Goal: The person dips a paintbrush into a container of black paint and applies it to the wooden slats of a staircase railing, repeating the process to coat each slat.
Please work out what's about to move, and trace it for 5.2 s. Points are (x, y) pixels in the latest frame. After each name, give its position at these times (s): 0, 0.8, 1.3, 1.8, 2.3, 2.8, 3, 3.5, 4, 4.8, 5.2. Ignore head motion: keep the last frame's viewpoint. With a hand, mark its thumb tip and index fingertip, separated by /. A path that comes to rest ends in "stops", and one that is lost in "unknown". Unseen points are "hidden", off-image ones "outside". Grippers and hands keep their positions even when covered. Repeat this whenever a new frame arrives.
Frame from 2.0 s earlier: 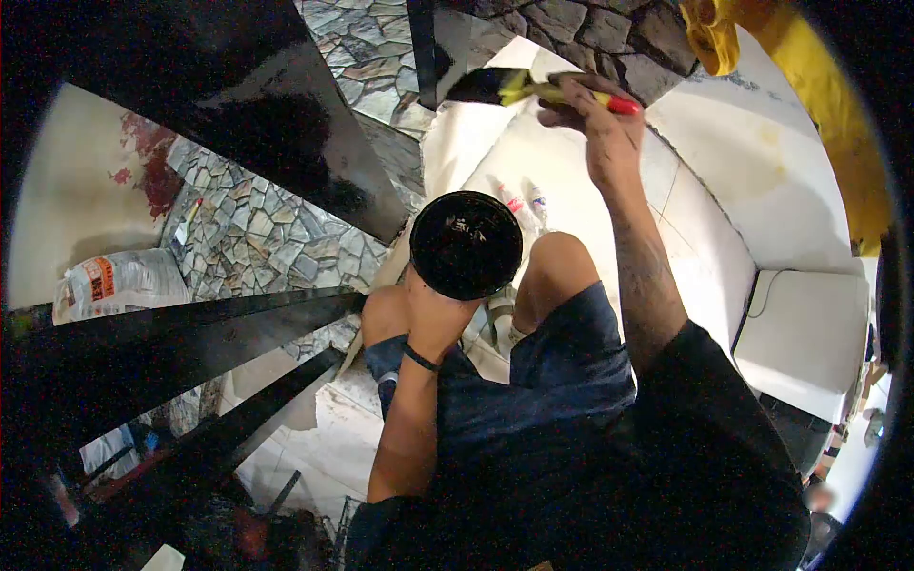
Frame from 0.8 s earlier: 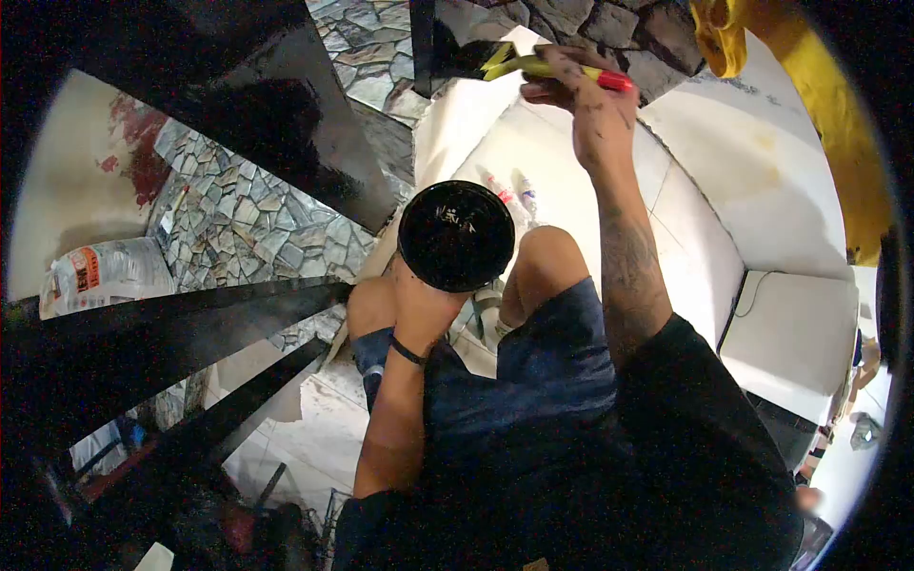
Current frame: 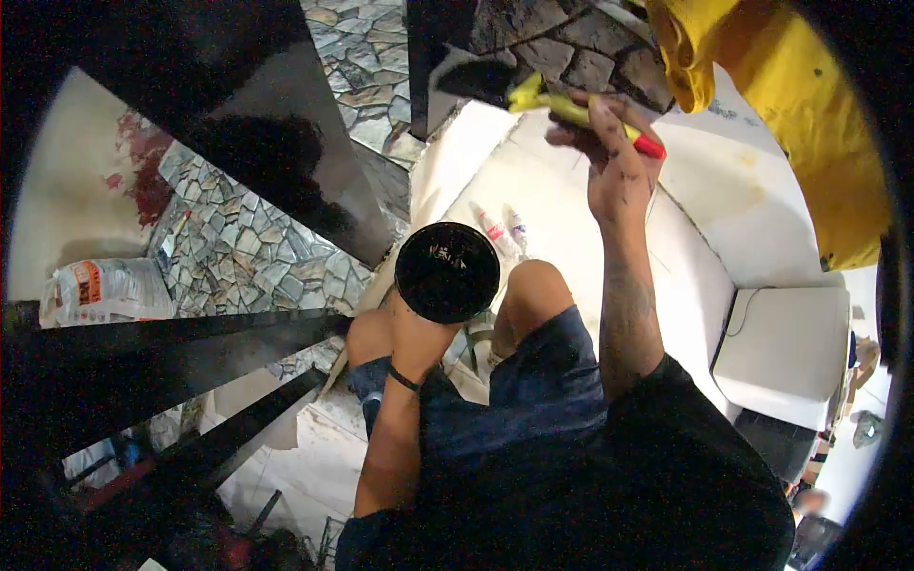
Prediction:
yellow paintbrush with red tip: (550, 103) (787, 367) (817, 414) (748, 316) (578, 152) (556, 57) (574, 84) (545, 63) (552, 24) (620, 4) hidden
round container of black paint: (447, 273) (399, 298) (395, 289) (389, 279) (431, 314) (479, 296) (474, 297) stops
left hand: (471, 307)/(442, 263) (437, 283)/(432, 261) (466, 282)/(441, 259) (418, 325)/(380, 322) (464, 356)/(449, 316) (496, 331)/(486, 288) (493, 332)/(488, 291) (491, 332)/(483, 290) (492, 336)/(477, 284) (488, 334)/(478, 287) (494, 339)/(487, 295)
right hand: (586, 102)/(572, 91) (799, 362)/(791, 340) (826, 410)/(811, 399) (769, 341)/(751, 297) (605, 151)/(586, 141) (582, 58)/(564, 54) (607, 75)/(590, 72) (579, 46)/(566, 46) (587, 9)/(575, 12) outside unknown

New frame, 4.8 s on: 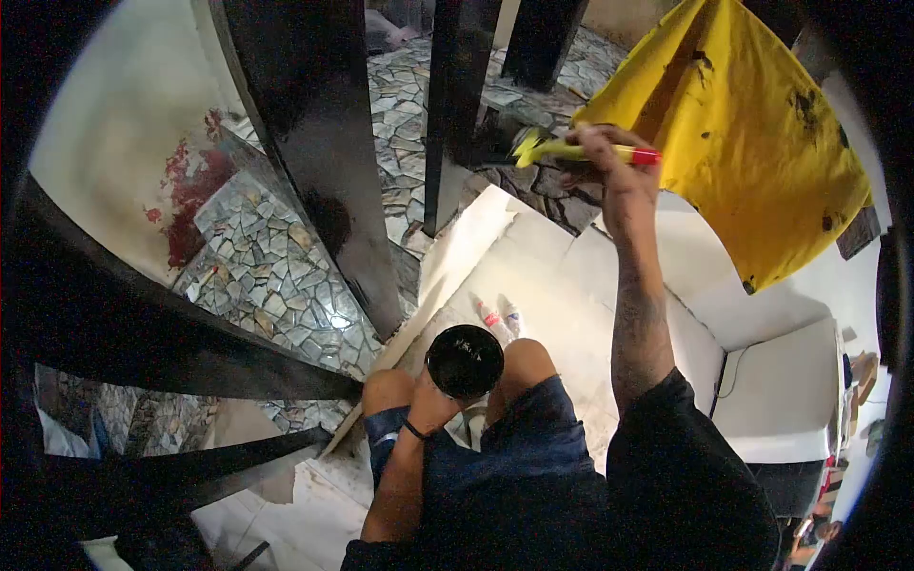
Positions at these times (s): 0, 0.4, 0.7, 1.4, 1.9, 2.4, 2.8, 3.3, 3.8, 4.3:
yellow paintbrush with red tip: (554, 148) (593, 82) (569, 38) outside hidden (591, 381) (541, 415) (547, 417) (551, 409) (557, 403)
round container of black paint: (464, 363) (464, 362) (472, 366) (468, 360) (464, 356) (446, 386) (479, 397) (456, 394) (465, 388) (473, 384)
left hand: (478, 394)/(471, 355) (482, 396)/(477, 360) (484, 395)/(475, 358) (481, 397)/(464, 352) (476, 392)/(470, 357) (453, 401)/(417, 365) (479, 404)/(451, 367) (461, 403)/(442, 378) (467, 399)/(436, 365) (470, 403)/(444, 369)
right hand: (586, 123)/(576, 125) (630, 70)/(612, 70) (600, 24)/(585, 30) outside unknown

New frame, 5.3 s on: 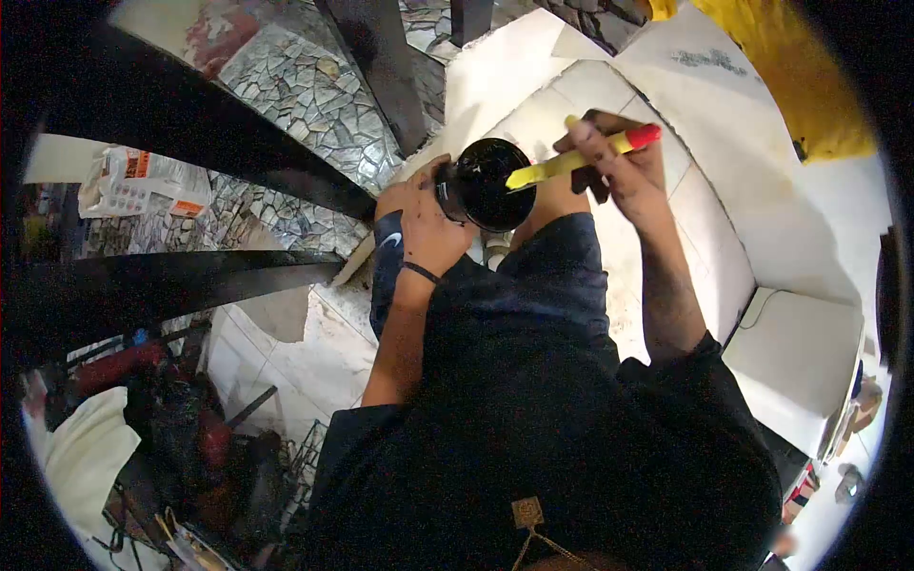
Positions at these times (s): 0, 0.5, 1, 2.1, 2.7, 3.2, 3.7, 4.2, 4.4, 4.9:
yellow paintbrush with red tip: (560, 164) (567, 157) (583, 149) (590, 142) (609, 133) (592, 145) (577, 162) (597, 162) (616, 168) hidden
round container of black paint: (487, 186) (486, 177) (490, 160) (480, 153) (483, 149) (480, 151) (472, 150) (473, 148) (458, 142) (479, 160)
left hand: (473, 204)/(449, 160) (470, 194)/(447, 150) (472, 184)/(445, 139) (482, 192)/(444, 147) (491, 186)/(446, 148) (481, 180)/(442, 145) (473, 181)/(431, 149) (484, 183)/(437, 142) (479, 178)/(436, 145) (510, 195)/(468, 157)
right hand: (574, 130)/(566, 143) (602, 145)/(586, 146) (625, 143)/(609, 140) (634, 114)/(615, 127) (663, 106)/(632, 122) (638, 113)/(620, 130) (613, 172)/(605, 159) (648, 225)/(619, 189) (666, 227)/(637, 205) unknown

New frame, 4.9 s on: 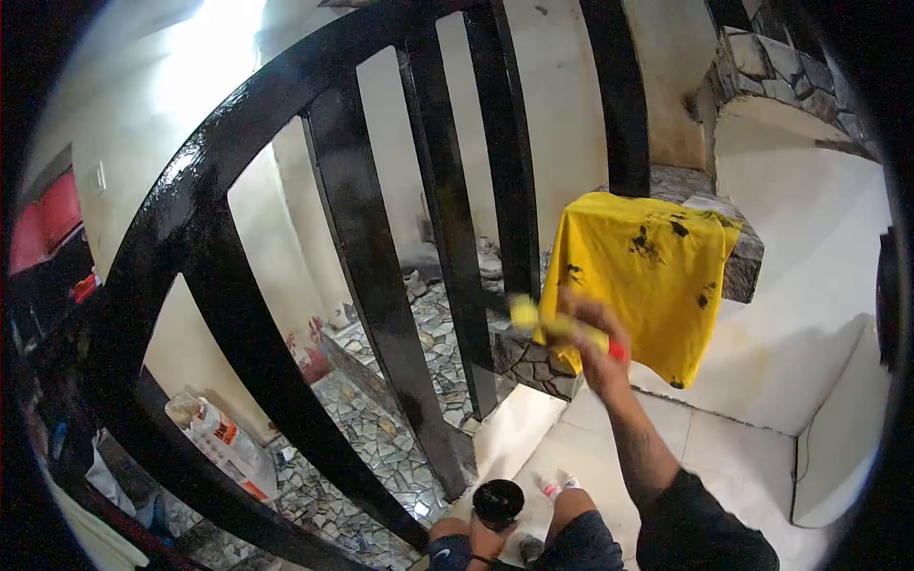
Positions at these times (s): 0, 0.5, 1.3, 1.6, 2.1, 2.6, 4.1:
yellow paintbrush with red tip: (550, 323) (497, 61) (475, 57) (484, 50) (486, 65) (498, 72) (502, 198)
round container of black paint: (497, 504) (509, 523) stops
left hand: (520, 522)/(490, 503) (523, 539)/(508, 516) (526, 537)/(515, 513) (526, 537)/(508, 512) (522, 536)/(511, 514) (524, 537)/(504, 514) (525, 539)/(501, 515)
right hand: (570, 337)/(565, 311) (514, 64)/(513, 54) (495, 55)/(489, 48) (498, 49)/(493, 42) (501, 58)/(495, 52) (516, 67)/(508, 62) (518, 198)/(515, 189)

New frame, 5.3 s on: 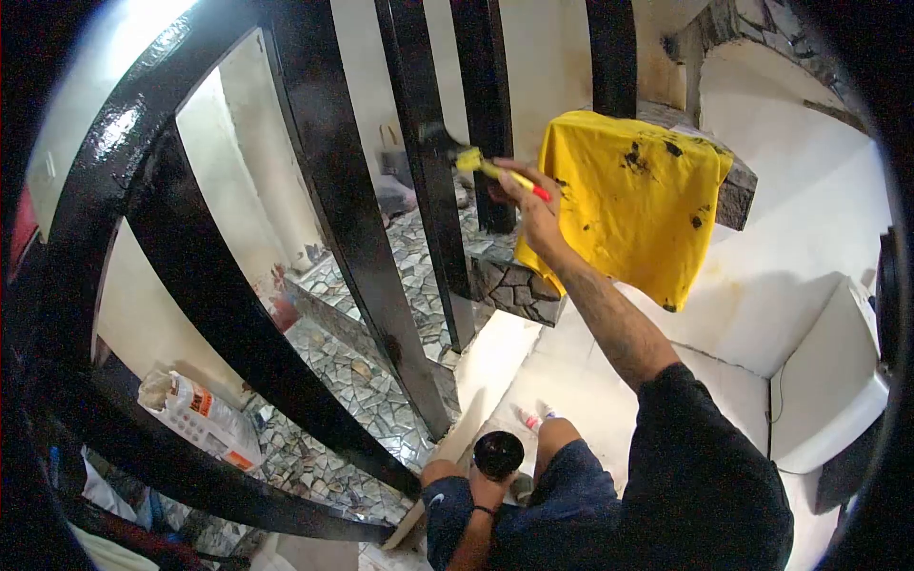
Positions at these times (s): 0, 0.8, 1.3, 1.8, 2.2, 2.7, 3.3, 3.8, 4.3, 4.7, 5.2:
yellow paintbrush with red tip: (486, 166) (490, 201) (493, 221) (543, 354) (525, 432) (526, 434) (549, 429) (511, 437) (493, 459) (482, 458) (490, 460)
round container of black paint: (497, 454) (496, 455) (496, 456) (487, 446) (485, 442) (494, 452) (508, 449) (485, 463) (476, 470) stops

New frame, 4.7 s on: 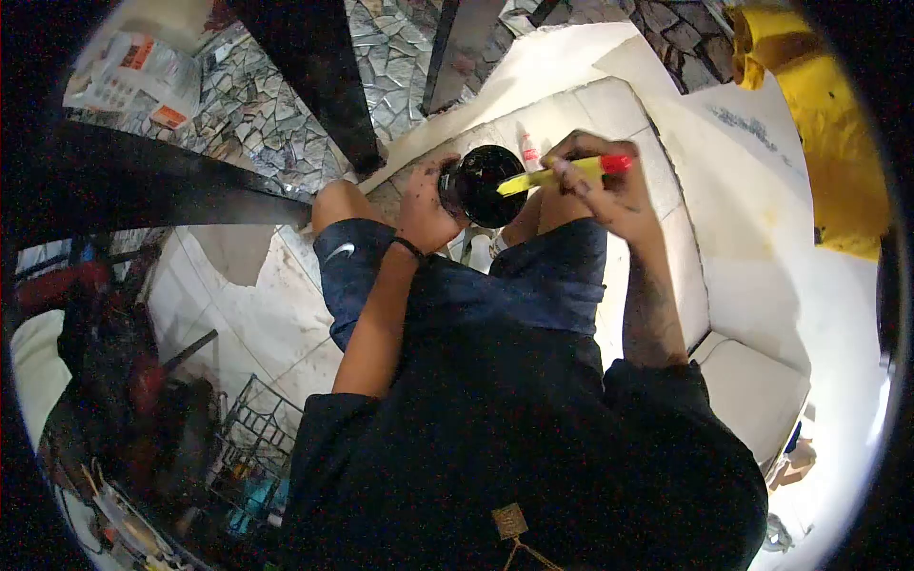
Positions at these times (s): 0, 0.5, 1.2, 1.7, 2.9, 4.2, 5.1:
yellow paintbrush with red tip: (546, 177) (553, 186) (561, 202) (582, 205) (557, 189) hidden hidden
round container of black paint: (486, 187) (473, 186) (470, 186) (466, 181) (463, 178) hidden (427, 170)
left hand: (470, 204)/(456, 160) (468, 210)/(451, 169) (471, 212)/(455, 174) (470, 206)/(448, 164) (460, 192)/(437, 155) unknown
right hand: (556, 168)/(551, 168) (563, 184)/(557, 182) (575, 209)/(570, 200) (603, 209)/(596, 199) (597, 175)/(575, 177) unknown

